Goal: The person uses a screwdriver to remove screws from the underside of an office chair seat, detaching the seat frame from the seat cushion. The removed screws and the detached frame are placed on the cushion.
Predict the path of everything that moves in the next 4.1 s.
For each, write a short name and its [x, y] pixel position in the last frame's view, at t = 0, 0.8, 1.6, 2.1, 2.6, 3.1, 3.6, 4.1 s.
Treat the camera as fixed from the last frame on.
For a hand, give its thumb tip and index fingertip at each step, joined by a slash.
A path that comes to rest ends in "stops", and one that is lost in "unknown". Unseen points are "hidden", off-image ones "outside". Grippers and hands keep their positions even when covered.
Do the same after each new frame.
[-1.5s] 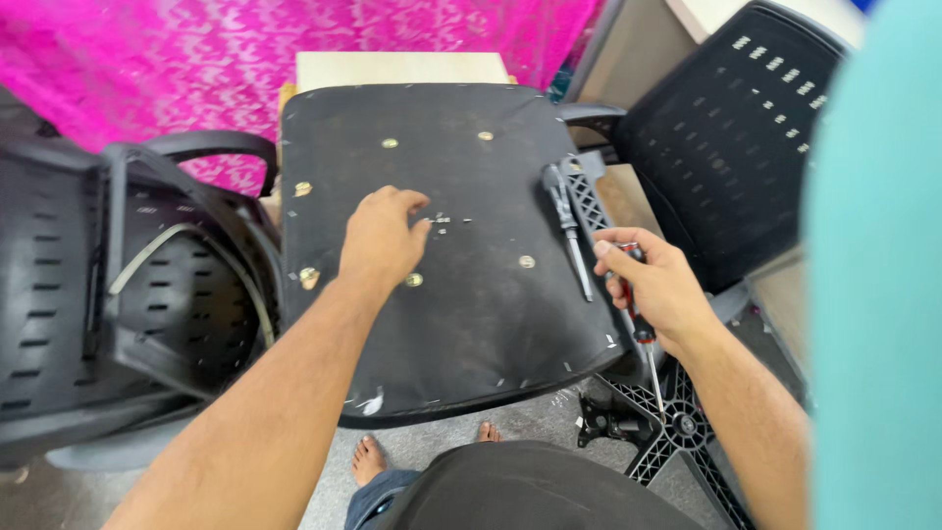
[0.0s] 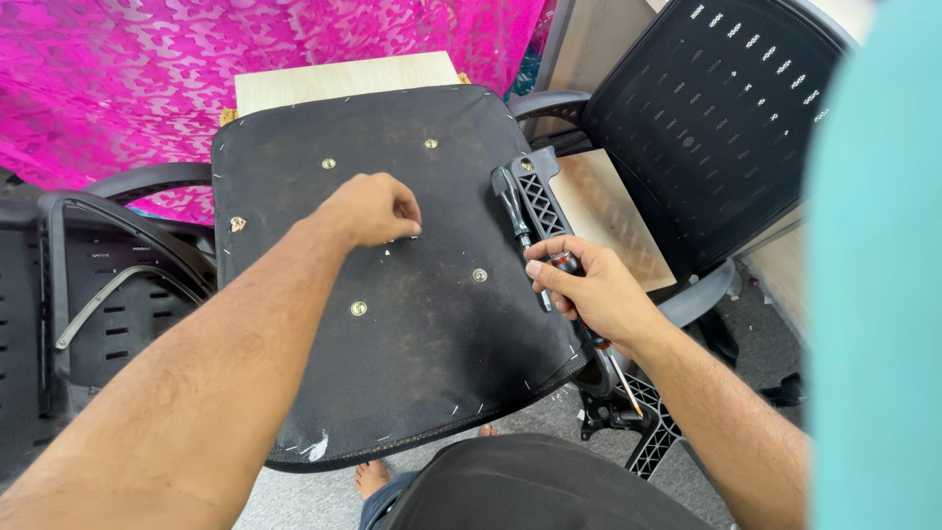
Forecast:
left hand: [410, 231]/[410, 225] [401, 231]/[402, 229] [396, 216]/[399, 214] [385, 214]/[389, 209] [366, 239]/[372, 231] [372, 242]/[375, 237] [376, 250]/[377, 235] [377, 240]/[377, 234]

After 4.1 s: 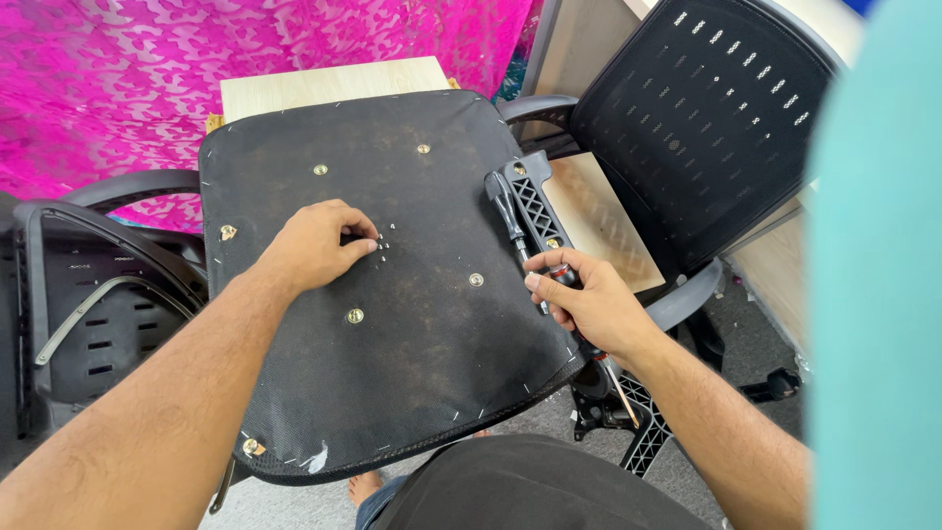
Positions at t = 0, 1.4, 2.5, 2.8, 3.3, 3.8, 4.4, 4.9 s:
red and black screwdriver: [593, 343] [595, 344] [594, 343] [594, 346] [594, 346] [599, 347] [594, 346] [638, 306]
left hand: [372, 246]/[372, 240] [372, 243]/[367, 237] [377, 244]/[371, 237] [370, 243]/[371, 237] [372, 234]/[371, 231] [372, 225]/[367, 227] [372, 257]/[384, 218] [513, 273]/[523, 238]
right hand: [532, 282]/[525, 271] [531, 281]/[525, 272] [530, 286]/[525, 274] [532, 286]/[526, 275] [532, 287]/[526, 276] [533, 287]/[528, 276] [528, 287]/[524, 277] [629, 245]/[630, 221]

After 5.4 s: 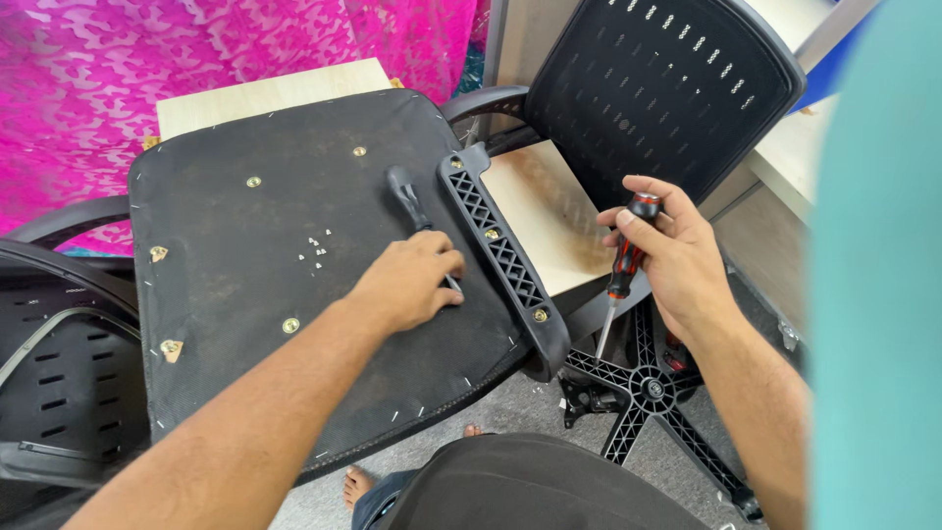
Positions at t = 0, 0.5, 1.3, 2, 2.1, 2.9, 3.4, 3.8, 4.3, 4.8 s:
red and black screwdriver: [623, 272] [637, 239] [606, 264] [595, 269] [594, 272] [585, 279] [588, 284] [582, 274] [583, 265] [592, 266]
black-handled screwdriver: [422, 228] [415, 223] [454, 213] stops
left hand: [456, 302]/[455, 277] [466, 291]/[459, 260] [494, 277]/[479, 245] [506, 283]/[487, 233] [507, 283]/[487, 234] [502, 284]/[483, 236] [502, 282]/[484, 236] [514, 269]/[506, 231] [585, 303]/[587, 288] [596, 304]/[581, 281]
right hand: [624, 214]/[623, 184] [660, 200]/[664, 166] [614, 246]/[624, 214] [602, 265]/[606, 217] [591, 279]/[608, 225] [642, 215]/[604, 244] [627, 229]/[606, 262] [604, 225]/[591, 252] [631, 220]/[608, 244] [656, 211]/[605, 222]

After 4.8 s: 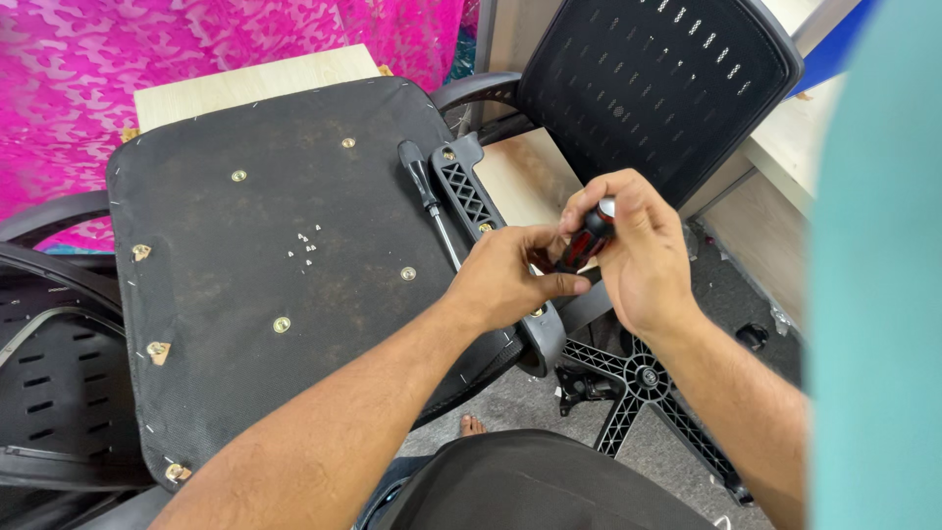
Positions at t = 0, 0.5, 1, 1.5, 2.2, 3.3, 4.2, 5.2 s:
left hand: [581, 292]/[567, 268] [585, 291]/[563, 261] [595, 279]/[599, 247] [587, 285]/[574, 259] [580, 286]/[570, 241] [565, 274]/[589, 242] [517, 318]/[548, 257] [555, 373]/[532, 271]
right hand: [638, 194]/[588, 207] [596, 216]/[572, 189] [595, 214]/[585, 206] [588, 225]/[579, 200] [588, 223]/[575, 187] [603, 217]/[594, 165] [581, 235]/[587, 177] [579, 232]/[587, 191]

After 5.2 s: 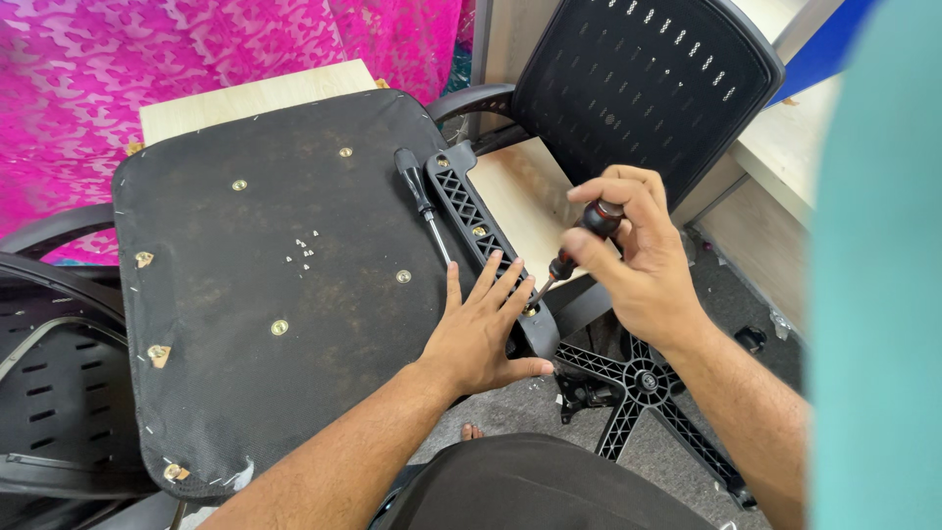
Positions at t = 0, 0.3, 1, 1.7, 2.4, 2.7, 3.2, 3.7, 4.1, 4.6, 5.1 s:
left hand: [551, 380]/[527, 279] [551, 380]/[527, 280] [548, 367]/[526, 284] [527, 320]/[530, 305] [531, 324]/[531, 307] [530, 323]/[526, 312] [531, 324]/[529, 310] stops
right hand: [567, 239]/[573, 199] [564, 244]/[577, 196] [602, 240]/[588, 196] [578, 238]/[585, 182] [557, 246]/[560, 202] [565, 243]/[574, 184] [563, 240]/[565, 199] [556, 247]/[558, 202] [581, 233]/[573, 194] [583, 238]/[567, 196] [578, 231]/[579, 185]

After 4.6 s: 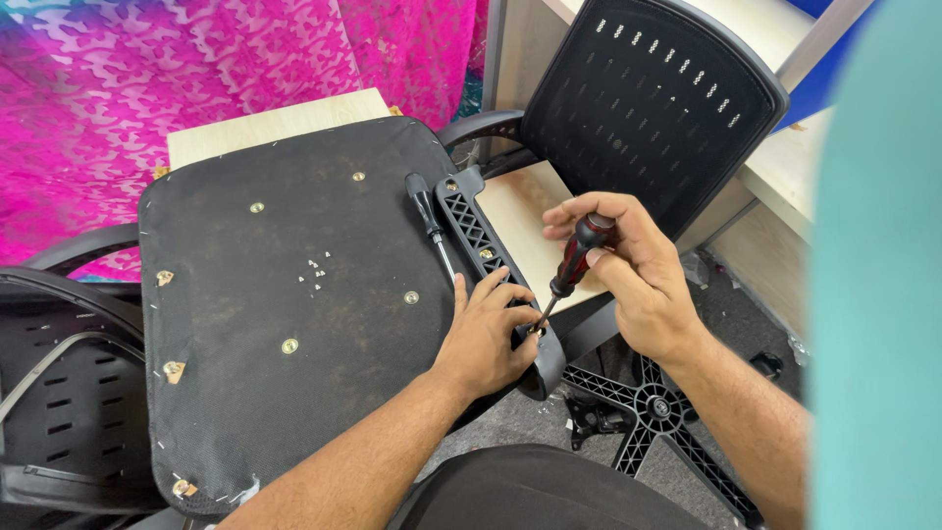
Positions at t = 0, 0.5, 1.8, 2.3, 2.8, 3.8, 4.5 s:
red and black screwdriver: [568, 272] [567, 270] [599, 380] stops
long metal bolt: [536, 328] [535, 327] [536, 326] [533, 335] [493, 316] [417, 281] [378, 288]
left hand: [533, 342]/[536, 326] [538, 341]/[539, 323] [553, 335]/[543, 317] [545, 335]/[550, 327] [550, 337]/[549, 327] [424, 289]/[425, 276] [388, 293]/[377, 281]
right hand: [586, 256]/[570, 216] [582, 250]/[583, 205] [549, 348]/[548, 318] stops

